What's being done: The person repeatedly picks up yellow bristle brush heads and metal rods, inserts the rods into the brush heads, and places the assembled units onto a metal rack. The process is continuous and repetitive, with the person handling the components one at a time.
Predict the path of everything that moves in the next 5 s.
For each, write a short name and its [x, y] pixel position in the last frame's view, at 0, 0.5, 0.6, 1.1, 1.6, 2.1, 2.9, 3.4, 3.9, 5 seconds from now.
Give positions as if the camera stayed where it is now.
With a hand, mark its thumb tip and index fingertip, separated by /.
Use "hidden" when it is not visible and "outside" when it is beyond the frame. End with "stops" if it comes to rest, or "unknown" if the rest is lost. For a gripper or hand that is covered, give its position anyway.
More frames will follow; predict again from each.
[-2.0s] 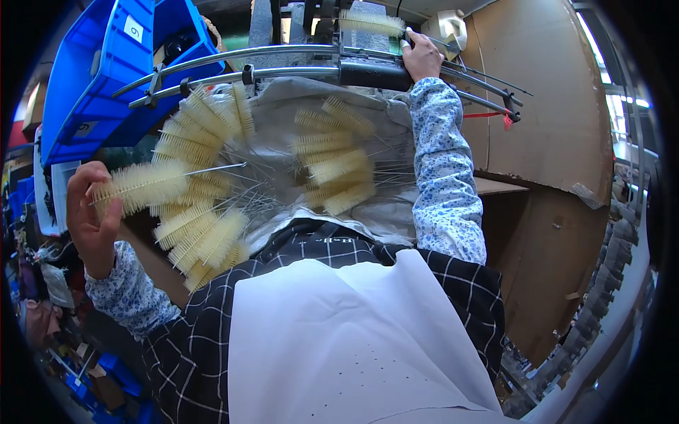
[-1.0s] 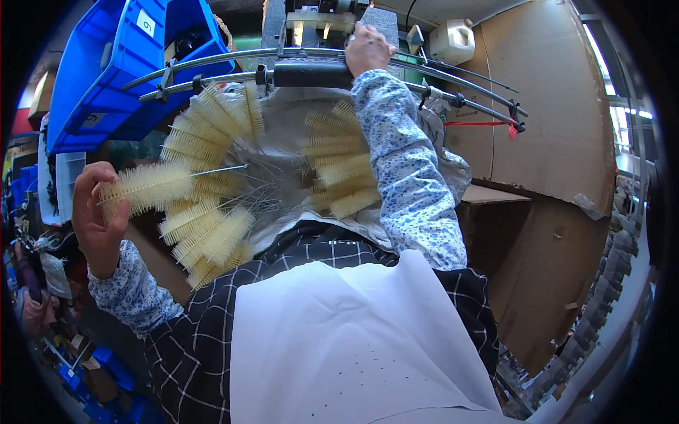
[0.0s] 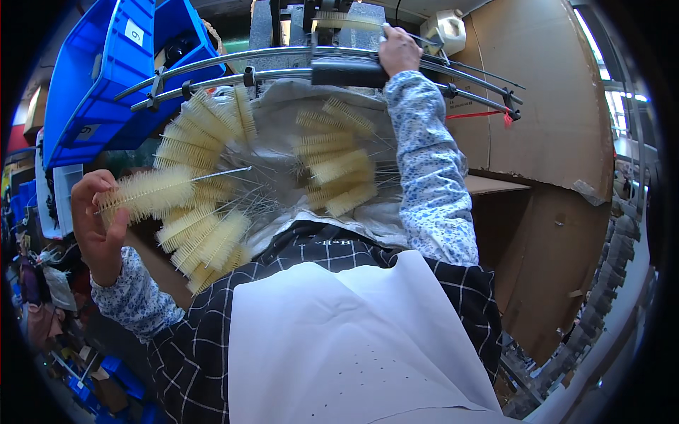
yellow bristle brush with wire stem: [350, 22] [386, 27] [407, 32] hidden hidden hidden hidden hidden hidden hidden
yellow bristle brush with wire stem: [157, 191] [196, 166] [205, 163] [292, 110] [368, 31] [363, 24] [340, 22] [317, 19] [380, 25] hidden
yellow bristle brush with wire stem: hidden hidden hidden hidden [192, 169] [181, 166] [140, 168] [154, 161] [171, 134] [364, 29]
sliding carriage with black grip: [349, 72] [380, 75] [380, 75] [380, 75] [380, 75] [380, 75] [337, 71] [315, 71] [383, 73] [376, 76]
left hand: [120, 216]/[103, 183] [145, 187]/[135, 155] [155, 179]/[149, 147] [222, 160]/[214, 125] [172, 171]/[168, 157] [137, 185]/[130, 157] [96, 193]/[81, 172] [105, 184]/[90, 162] [105, 139]/[110, 111] [180, 155]/[179, 135]
right hand: [386, 40]/[387, 31] [431, 41]/[426, 35] [444, 56]/[437, 50] [329, 107]/[321, 88] [387, 40]/[378, 27] [376, 30]/[372, 17] [375, 39]/[375, 29] [358, 35]/[358, 29] [425, 38]/[423, 32] [383, 39]/[378, 28]

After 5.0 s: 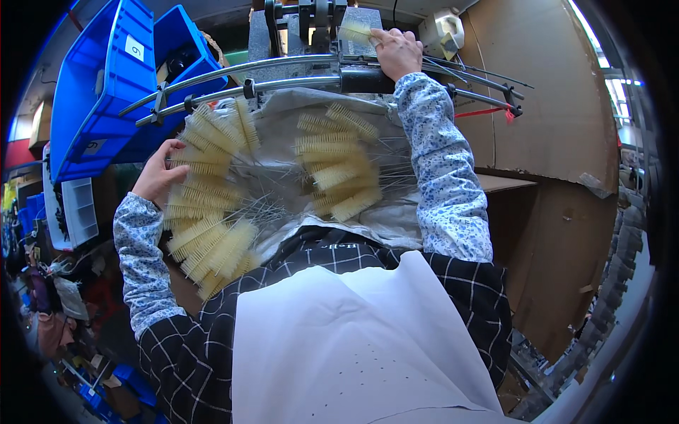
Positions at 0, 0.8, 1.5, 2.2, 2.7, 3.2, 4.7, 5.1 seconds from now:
yellow bristle brush with wire stem: [361, 34] [358, 36] [364, 30] [300, 27] [375, 29] hidden hidden hidden
yellow bristle brush with wire stem: [202, 162] [172, 166] [179, 165] [187, 157] [191, 150] [291, 122] [357, 30] [370, 30]
sliding carriage with black grip: [376, 81] [376, 81] [372, 81] [293, 83] [383, 79] [378, 80] stops
left hand: [186, 167]/[185, 148] [135, 185]/[132, 160] [136, 183]/[131, 156] [139, 174]/[134, 147] [133, 162]/[129, 141] [232, 115]/[235, 89] [189, 166]/[183, 133] [170, 169]/[168, 155]
right hand: [380, 42]/[374, 32] [376, 42]/[368, 32] [396, 46]/[401, 32] [336, 41]/[338, 29] [418, 35]/[417, 29] [419, 99]/[410, 71] [371, 37]/[362, 27] [400, 48]/[411, 30]

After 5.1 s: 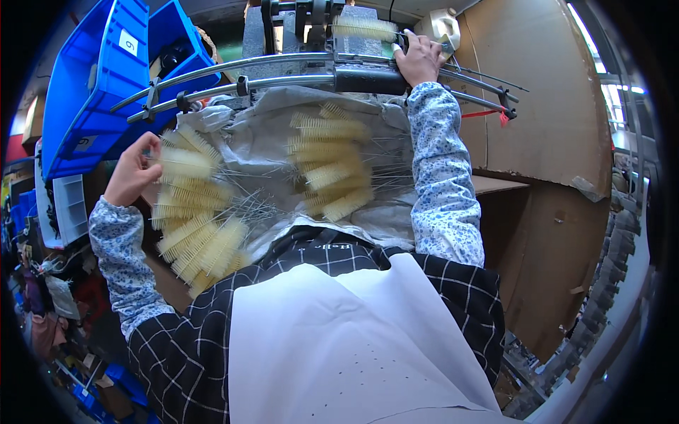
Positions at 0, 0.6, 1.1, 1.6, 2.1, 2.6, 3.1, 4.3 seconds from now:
yellow bristle brush with wire stem: [367, 29] [313, 26] [334, 26] [380, 32] hidden hidden hidden hidden
yellow bristle brush with wire stem: [187, 163] [130, 157] [137, 146] [214, 124] [285, 128] [355, 33] [355, 26] [317, 26]
yellow bristle brush with wire stem: hidden hidden hidden hidden hidden [185, 167] [178, 142] [155, 137]
sliding carriage with black grip: [371, 79] [314, 78] [334, 77] [373, 80] [373, 80] [373, 80] [373, 80] [319, 79]
left hand: [159, 166]/[158, 152] [89, 165]/[85, 141] [91, 162]/[89, 138] [157, 127]/[166, 92] [251, 140]/[248, 109] [164, 173]/[157, 163] [143, 147]/[141, 134] [108, 142]/[106, 126]
right hand: [396, 47]/[408, 29] [353, 42]/[354, 31] [373, 43]/[373, 30] [429, 46]/[421, 40] [317, 119]/[304, 106] [372, 41]/[364, 28] [372, 35]/[372, 19] [358, 43]/[359, 30]

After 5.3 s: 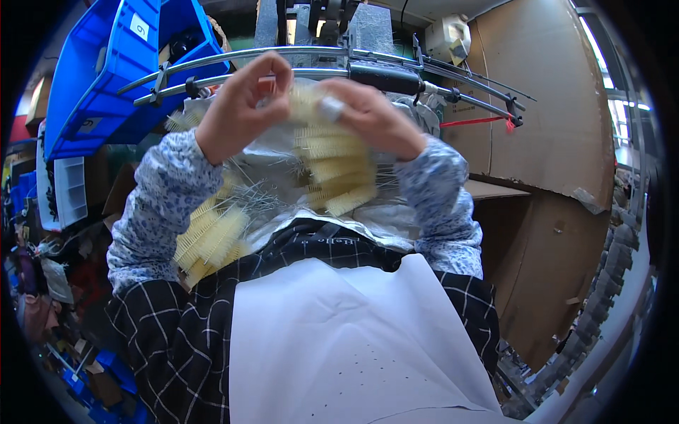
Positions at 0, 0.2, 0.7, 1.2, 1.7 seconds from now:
yellow bristle brush with wire stem: [304, 105] [354, 41] [365, 30] [365, 24] [359, 24]
yellow bristle brush with wire stem: hidden hidden [200, 146] [194, 123] [170, 126]
sliding carriage with black grip: [384, 77] [384, 77] [384, 77] [384, 77] [361, 74]
left hand: [280, 105]/[284, 81] [228, 132]/[241, 99] [187, 153]/[194, 125] [172, 123]/[174, 104] [137, 134]/[138, 104]
right hand: [329, 109]/[314, 95] [371, 62]/[363, 45] [377, 36]/[372, 26] [383, 35]/[384, 15] [395, 44]/[399, 31]

